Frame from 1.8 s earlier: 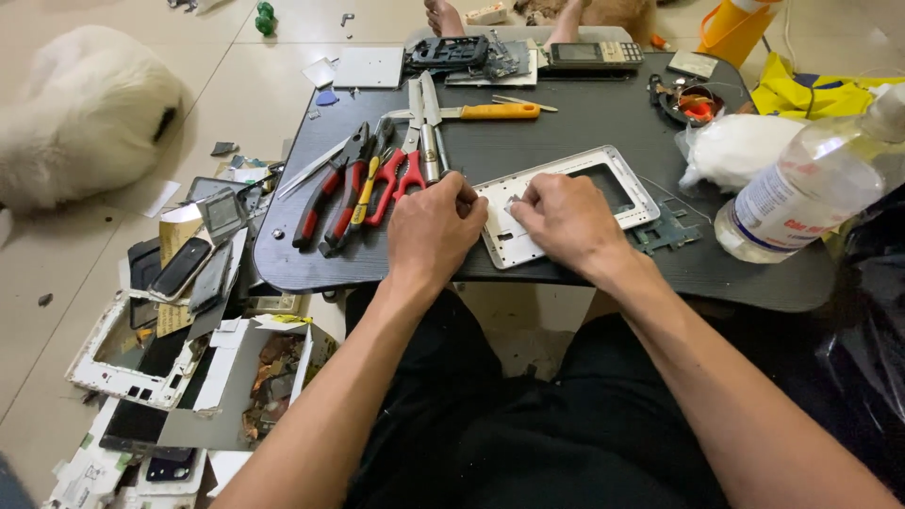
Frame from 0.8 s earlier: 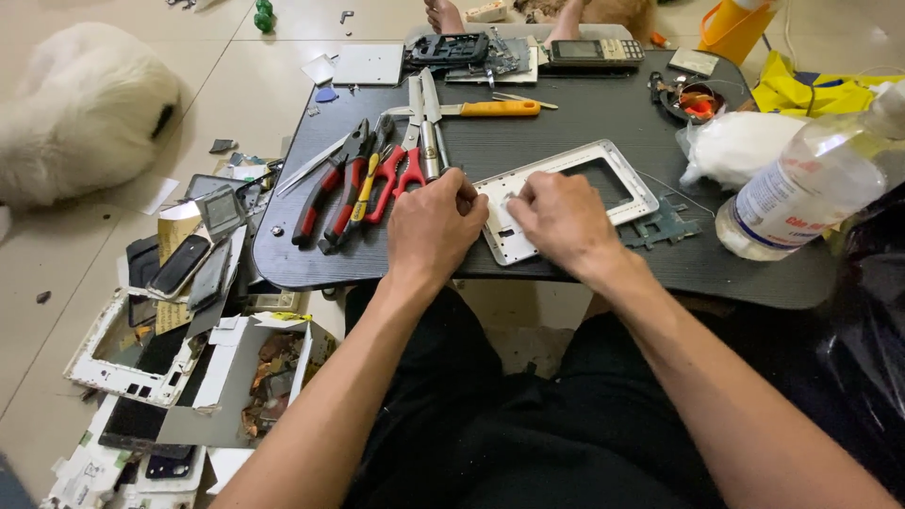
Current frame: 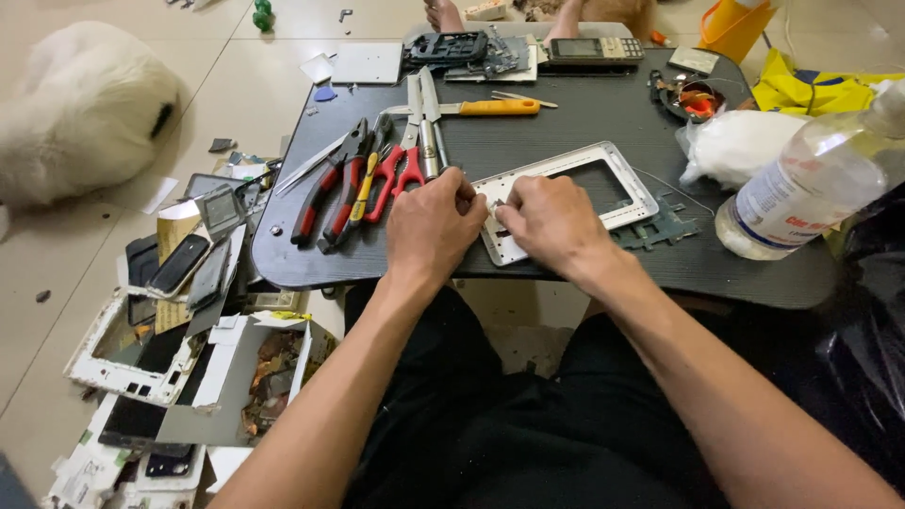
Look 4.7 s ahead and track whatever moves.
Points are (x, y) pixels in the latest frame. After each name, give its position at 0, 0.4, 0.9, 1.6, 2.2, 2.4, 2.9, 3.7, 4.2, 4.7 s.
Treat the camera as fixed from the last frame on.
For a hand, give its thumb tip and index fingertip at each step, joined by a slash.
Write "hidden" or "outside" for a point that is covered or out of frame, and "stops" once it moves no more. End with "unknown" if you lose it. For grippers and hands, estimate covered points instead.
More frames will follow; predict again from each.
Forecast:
small dirty cotton wad: (498, 206) (500, 204) (503, 201) (511, 196) (518, 192) (520, 191) hidden hidden (513, 201) hidden
right hand: (500, 216)/(509, 221) (517, 206)/(525, 211) (505, 207)/(513, 217) (499, 212)/(508, 225) (514, 202)/(532, 215) (517, 201)/(533, 213) (507, 207)/(523, 222) (514, 212)/(525, 222) (511, 208)/(525, 218) (510, 210)/(519, 219)

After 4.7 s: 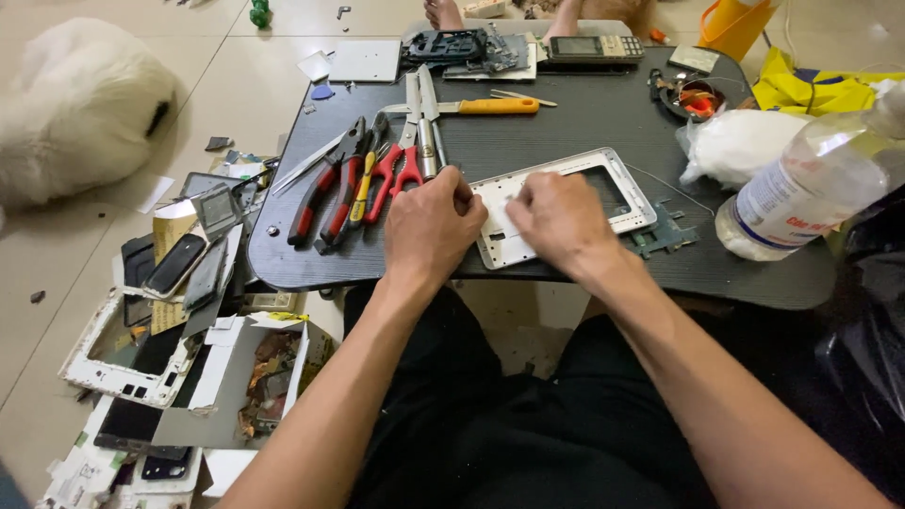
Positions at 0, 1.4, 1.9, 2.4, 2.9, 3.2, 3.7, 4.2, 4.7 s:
small dirty cotton wad: hidden hidden (504, 203) (513, 180) (471, 173) (469, 201) (477, 184) (473, 179) hidden
left hand: (478, 208)/(464, 206) (477, 208)/(464, 209) (476, 207)/(465, 207) (473, 181)/(471, 179) (474, 186)/(473, 178) (467, 216)/(470, 213) (464, 194)/(476, 181) (466, 182)/(464, 186) (468, 192)/(465, 191)
right hand: (511, 210)/(519, 219) (508, 213)/(514, 224) (509, 212)/(516, 219) (514, 195)/(522, 199) (501, 188)/(499, 183) (499, 187)/(521, 131) (508, 195)/(528, 147) (500, 208)/(512, 160) (494, 215)/(508, 175)

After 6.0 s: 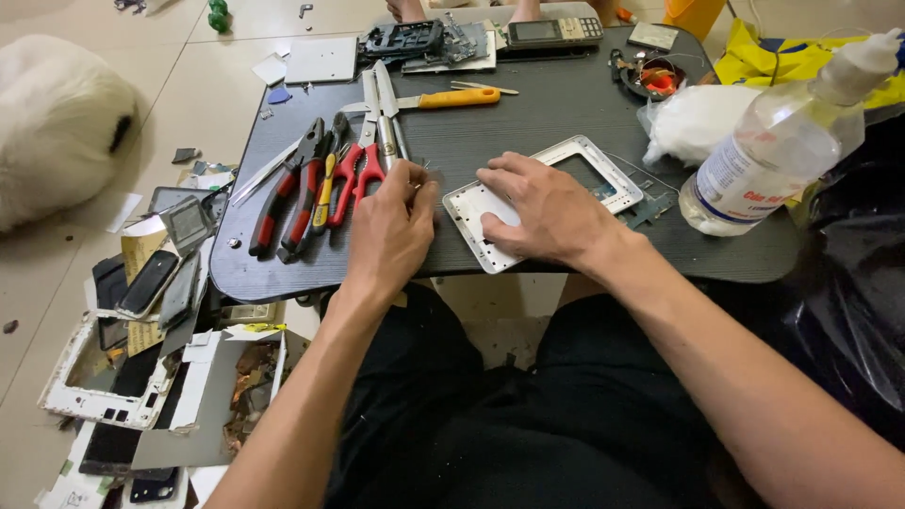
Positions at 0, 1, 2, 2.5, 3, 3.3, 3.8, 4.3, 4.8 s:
left hand: (429, 190)/(429, 185) (439, 206)/(439, 205) (442, 203)/(440, 198) (444, 200)/(437, 196) (446, 204)/(439, 202) stops

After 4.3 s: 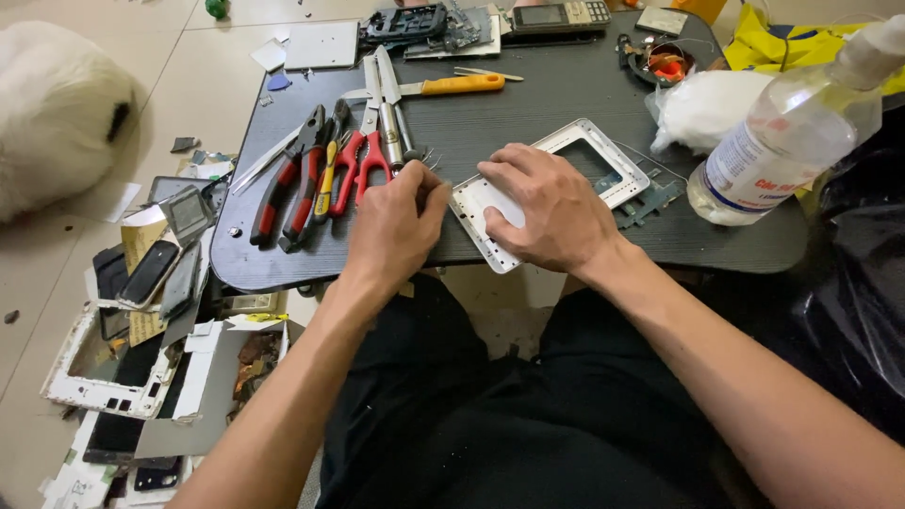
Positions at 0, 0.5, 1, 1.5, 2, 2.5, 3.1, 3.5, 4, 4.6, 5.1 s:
small dirty cotton wad: hidden hidden hidden hidden hidden hidden (449, 201) (454, 205) (460, 210) (464, 215) hidden
left hand: (444, 196)/(440, 194) (446, 198)/(444, 199) (449, 194)/(445, 194) (447, 196)/(445, 194) (452, 200)/(447, 199) (445, 199)/(442, 198) (440, 202)/(442, 206) (451, 209)/(450, 206) (452, 219)/(451, 219) (456, 221)/(455, 220) (450, 213)/(449, 212)

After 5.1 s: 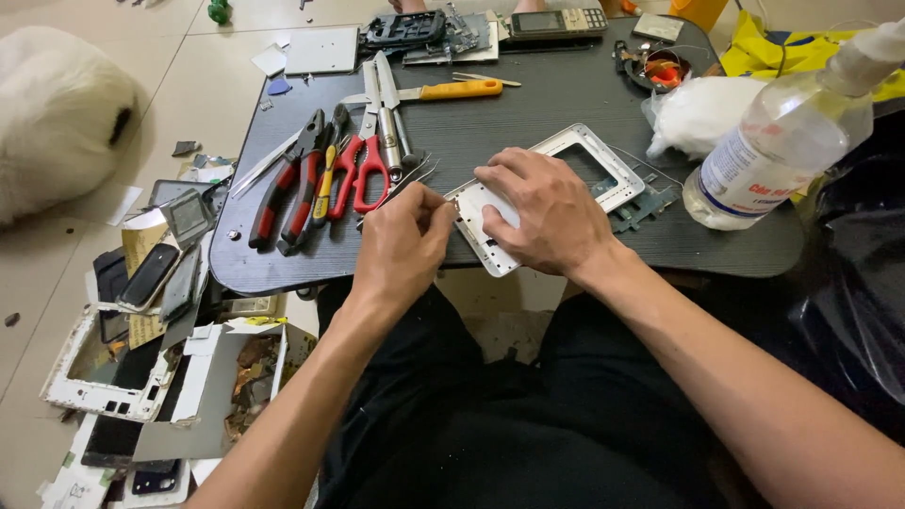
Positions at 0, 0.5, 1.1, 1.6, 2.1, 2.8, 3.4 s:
small dirty cotton wad: hidden hidden (466, 217) hidden hidden hidden (476, 194)
left hand: (449, 216)/(447, 214) (467, 228)/(463, 227) (458, 223)/(457, 224) (459, 223)/(458, 223) (465, 226)/(458, 228) (469, 231)/(465, 230) (471, 201)/(468, 199)
right hand: (482, 205)/(481, 177) (482, 204)/(482, 178) (483, 203)/(480, 178) (483, 206)/(483, 179) (486, 206)/(484, 178) (487, 204)/(482, 177) (540, 163)/(525, 142)

